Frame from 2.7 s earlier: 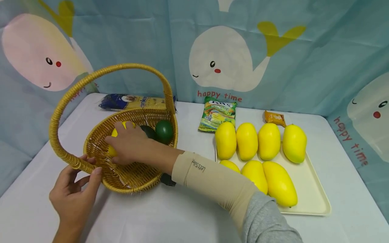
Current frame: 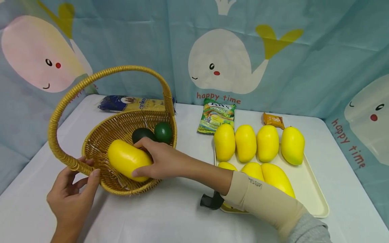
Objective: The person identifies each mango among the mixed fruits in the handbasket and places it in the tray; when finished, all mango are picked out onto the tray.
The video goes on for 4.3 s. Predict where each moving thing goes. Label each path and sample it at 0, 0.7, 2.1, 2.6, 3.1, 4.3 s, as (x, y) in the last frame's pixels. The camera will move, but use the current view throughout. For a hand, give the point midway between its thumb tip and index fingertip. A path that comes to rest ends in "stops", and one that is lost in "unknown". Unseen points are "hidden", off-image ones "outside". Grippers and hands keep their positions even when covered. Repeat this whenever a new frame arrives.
yellow mango: (129, 161) (140, 156) (195, 151) (222, 156) (256, 159) hidden
right hand: (127, 162) (140, 157) (197, 152) (226, 155) (259, 158) unknown

